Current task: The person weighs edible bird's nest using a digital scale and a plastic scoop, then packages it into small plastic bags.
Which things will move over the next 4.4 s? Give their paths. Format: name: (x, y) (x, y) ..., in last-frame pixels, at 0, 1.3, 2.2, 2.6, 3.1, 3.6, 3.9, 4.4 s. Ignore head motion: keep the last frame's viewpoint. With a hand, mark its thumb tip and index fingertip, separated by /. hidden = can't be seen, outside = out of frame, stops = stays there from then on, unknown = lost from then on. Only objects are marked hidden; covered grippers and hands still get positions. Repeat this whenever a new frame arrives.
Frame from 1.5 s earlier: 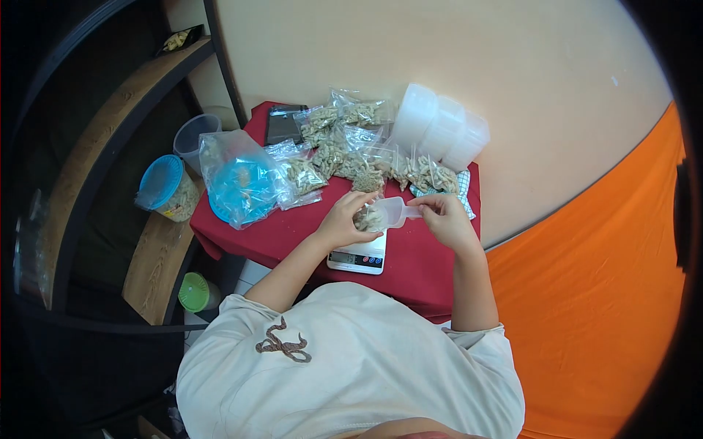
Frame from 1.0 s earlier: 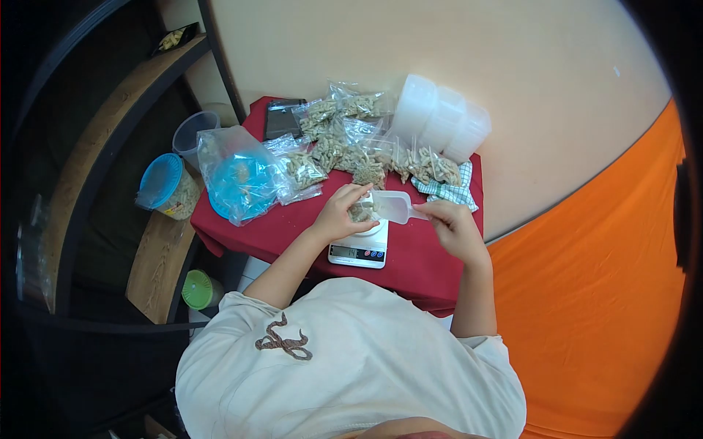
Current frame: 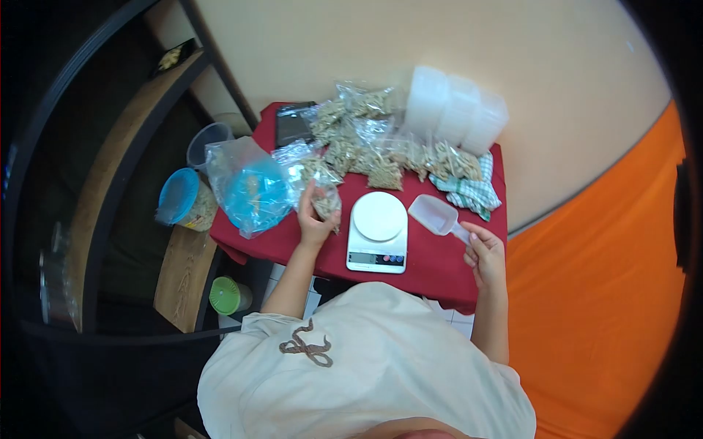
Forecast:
translucent plastic scoop: (438, 217) hidden (481, 244) (474, 233) (467, 219) (456, 229) (447, 226) (426, 227)
small zip bag of bird's nest: (325, 203) (277, 256) (408, 211) (402, 216) (388, 212) (388, 212) (388, 212) (398, 220)
left hand: (338, 212)/(313, 182) (285, 260)/(258, 226) (415, 229)/(424, 195) (405, 238)/(411, 191) (341, 229)/(331, 205) (340, 228)/(335, 211) (373, 230)/(367, 191) (395, 233)/(409, 203)
right hand: (471, 233)/(463, 225) (307, 233)/(290, 214) (482, 281)/(488, 263) (478, 265)/(483, 248) (470, 250)/(475, 234) (476, 252)/(472, 245) (475, 237)/(468, 232) (445, 232)/(438, 229)

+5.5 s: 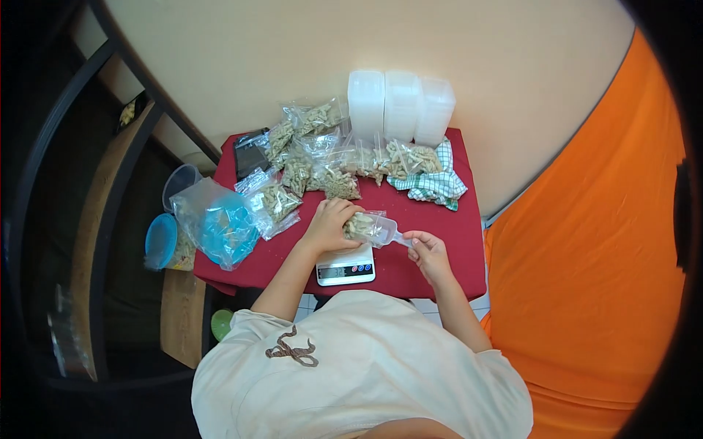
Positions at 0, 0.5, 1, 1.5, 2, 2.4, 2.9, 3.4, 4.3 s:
translucent plastic scoop: (386, 232) (381, 235) (380, 234) (407, 229) (436, 235) (391, 239) (255, 254) (235, 229) (222, 227)
small zip bag of bird's nest: (364, 226) (365, 230) (364, 230) (356, 223) (339, 224) stops
left hand: (360, 242)/(362, 211) (357, 245)/(358, 215) (358, 247)/(358, 218) (354, 244)/(350, 206) (310, 256)/(297, 229) (278, 263)/(269, 245) (189, 255)/(179, 246) (190, 238)/(182, 226) (195, 235)/(203, 224)
right hand: (412, 238)/(403, 235) (407, 241)/(398, 238) (407, 240)/(399, 238) (436, 240)/(428, 236) (464, 254)/(458, 247) (430, 248)/(421, 245) (282, 261)/(276, 258) (248, 241)/(244, 231) (235, 248)/(226, 234)

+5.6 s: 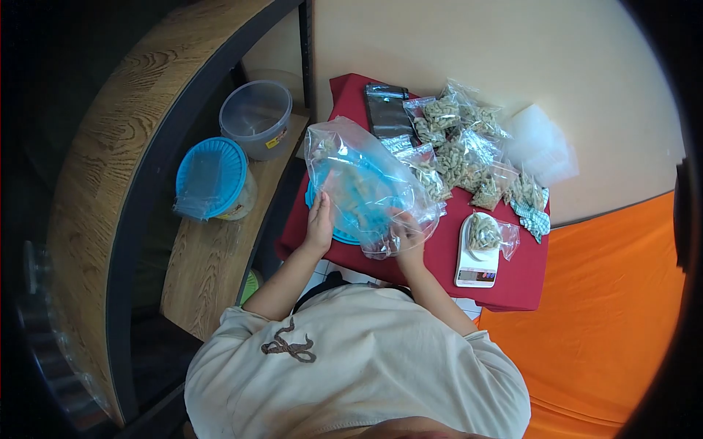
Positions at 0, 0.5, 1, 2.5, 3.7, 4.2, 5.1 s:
translucent plastic scoop: (370, 199) (365, 209) (370, 223) (374, 229) (545, 263) (532, 253) (548, 241)
left hand: (323, 192)/(332, 177) (322, 194)/(332, 171) (313, 199)/(323, 173) (328, 210)/(332, 182) (446, 269)/(431, 251) (511, 259)/(528, 220) (523, 243)/(527, 215)
right hand: (393, 223)/(391, 213) (389, 242)/(383, 229) (392, 256)/(383, 243) (397, 259)/(393, 248) (558, 282)/(556, 275) (553, 264)/(549, 257) (571, 254)/(569, 250)

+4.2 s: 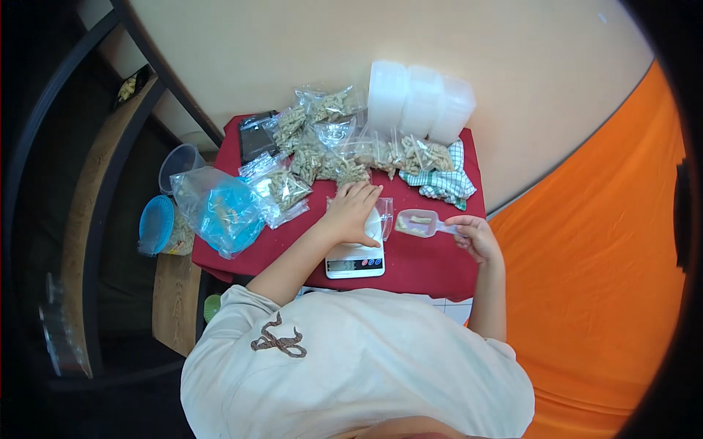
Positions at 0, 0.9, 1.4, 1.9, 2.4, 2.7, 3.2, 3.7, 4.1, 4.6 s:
translucent plastic scoop: (422, 224) (374, 201) (418, 209) (414, 221) stops
small zip bag of bird's nest: (371, 217) (353, 203) (329, 196) (366, 201) (377, 215) (359, 216) stops
left hand: (378, 238)/(382, 187) (370, 215)/(358, 181) (348, 205)/(331, 174) (379, 216)/(366, 173) (386, 231)/(384, 179) (331, 238)/(315, 195) (315, 248)/(306, 213) (362, 333)/(408, 282) (414, 304)/(448, 261) (391, 237)/(391, 202)
right hand: (458, 230)/(448, 222) (416, 207)/(397, 202) (440, 231)/(439, 217) (438, 244)/(440, 231) (438, 254)/(444, 240) (445, 251)/(467, 237) (439, 250)/(470, 239) (466, 234)/(462, 211) (427, 312)/(473, 290) (475, 257)/(489, 241)

